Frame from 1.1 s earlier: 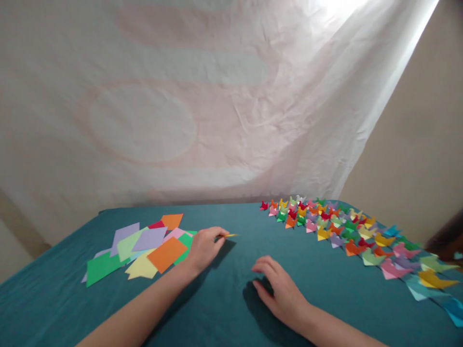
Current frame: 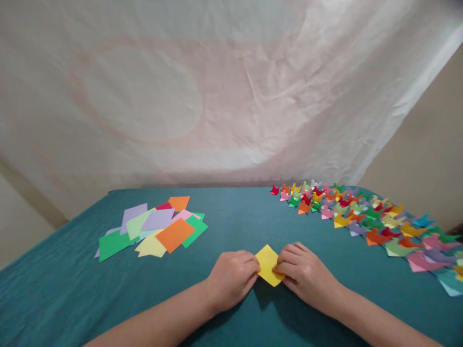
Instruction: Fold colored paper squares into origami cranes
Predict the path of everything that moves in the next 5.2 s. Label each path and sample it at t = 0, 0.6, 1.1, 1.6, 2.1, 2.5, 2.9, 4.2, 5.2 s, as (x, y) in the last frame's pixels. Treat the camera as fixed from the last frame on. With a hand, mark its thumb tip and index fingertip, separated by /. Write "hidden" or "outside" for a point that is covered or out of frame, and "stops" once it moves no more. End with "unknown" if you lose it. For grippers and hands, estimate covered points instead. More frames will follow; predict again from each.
left hand: (257, 274)/(261, 274) (266, 276)/(264, 278) (269, 280)/(275, 266) (281, 315)/(282, 271) (279, 315)/(281, 273) (278, 315)/(282, 271) (279, 313)/(282, 273) (273, 296)/(280, 277) (272, 297)/(278, 278)
right hand: (279, 272)/(276, 279) (284, 271)/(287, 279) (284, 262)/(290, 272) (284, 263)/(288, 267) (287, 270)/(278, 259) (288, 279)/(276, 271) (288, 278)/(276, 269) (288, 284)/(272, 274) (303, 286)/(288, 282)

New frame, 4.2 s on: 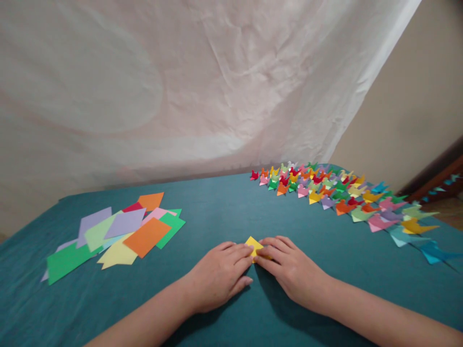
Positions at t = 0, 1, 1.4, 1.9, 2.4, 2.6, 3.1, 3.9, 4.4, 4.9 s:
left hand: (253, 283)/(259, 262) (252, 284)/(257, 264) (252, 284)/(257, 264) (252, 284)/(261, 264) (250, 281)/(257, 267) (248, 285)/(252, 268) (234, 288)/(237, 271) (235, 275)/(231, 273) (242, 263)/(242, 257) (235, 254)/(241, 259)
right hand: (267, 268)/(252, 261) (282, 266)/(267, 266) (288, 264)/(280, 265) (272, 269)/(259, 262) (269, 273)/(258, 266) (269, 274)/(259, 266) (269, 272)/(259, 266) (285, 256)/(277, 263) (270, 266)/(264, 252) (271, 257)/(263, 262)

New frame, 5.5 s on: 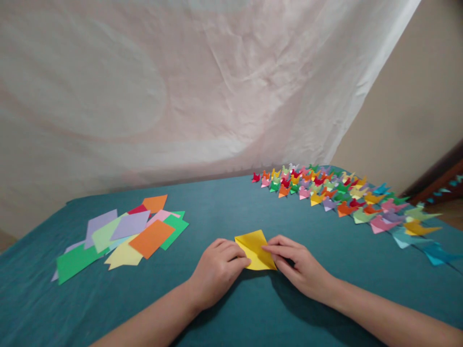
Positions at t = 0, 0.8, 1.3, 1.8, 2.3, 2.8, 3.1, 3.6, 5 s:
left hand: (248, 263)/(253, 264) (242, 259)/(247, 261) (243, 257)/(243, 260) (250, 274)/(258, 247) (243, 261)/(247, 240) (242, 262)/(251, 253) (241, 261)/(247, 242) (258, 290)/(267, 256) unknown
right hand: (274, 256)/(258, 252) (273, 252)/(266, 255) (270, 254)/(271, 261) (264, 247)/(271, 254) (265, 253)/(271, 257) (269, 265)/(267, 268) (265, 253)/(272, 262) (266, 250)/(273, 257) (267, 250)/(267, 248)

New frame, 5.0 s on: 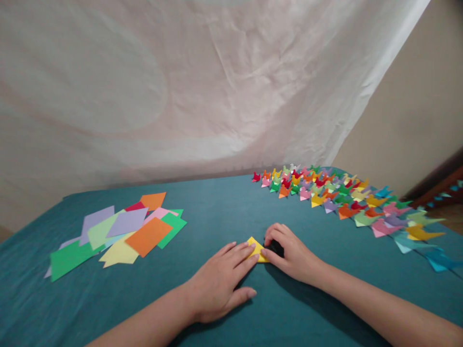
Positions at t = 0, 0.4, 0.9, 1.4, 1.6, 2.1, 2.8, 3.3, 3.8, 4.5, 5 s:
right hand: (266, 251)/(266, 249) (263, 254)/(255, 245) (262, 262)/(252, 245) (262, 263)/(252, 246) (262, 262)/(252, 245) (264, 265)/(253, 258) (265, 269)/(254, 262) (270, 274)/(253, 264) (277, 269)/(267, 264) (290, 248)/(276, 253) (272, 265)/(257, 264)

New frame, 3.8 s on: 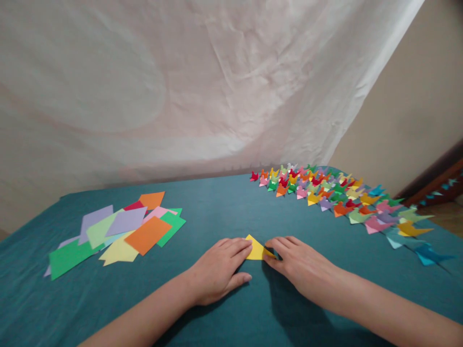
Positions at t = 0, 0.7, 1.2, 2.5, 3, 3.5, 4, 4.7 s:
left hand: (251, 281)/(257, 250) (251, 281)/(257, 251) (252, 281)/(258, 253) (233, 272)/(234, 268) (232, 255)/(238, 249) (249, 259)/(248, 233) (250, 262)/(250, 241) (245, 251)/(253, 233)
right hand: (274, 265)/(264, 260) (286, 245)/(273, 250) (269, 261)/(255, 261) (269, 263)/(257, 264) (267, 257)/(254, 259) (262, 253)/(252, 235) (260, 258)/(251, 235) (262, 248)/(259, 250)

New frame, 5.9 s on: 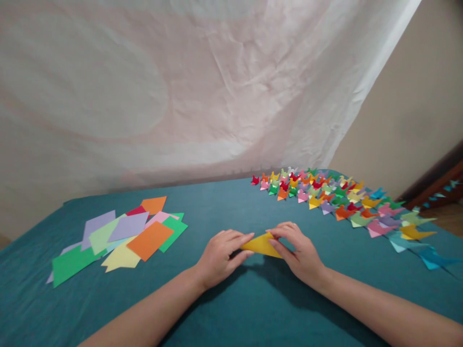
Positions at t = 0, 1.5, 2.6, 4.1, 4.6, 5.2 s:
left hand: (251, 255)/(256, 237) (246, 247)/(247, 246) (250, 259)/(254, 260) (248, 251)/(251, 245) (264, 280)/(270, 252) (275, 302)/(265, 254)
right hand: (273, 242)/(266, 235) (269, 246)/(264, 237) (271, 240)/(259, 241) (266, 249)/(265, 256) (264, 243)/(266, 250) (267, 243)/(264, 240)

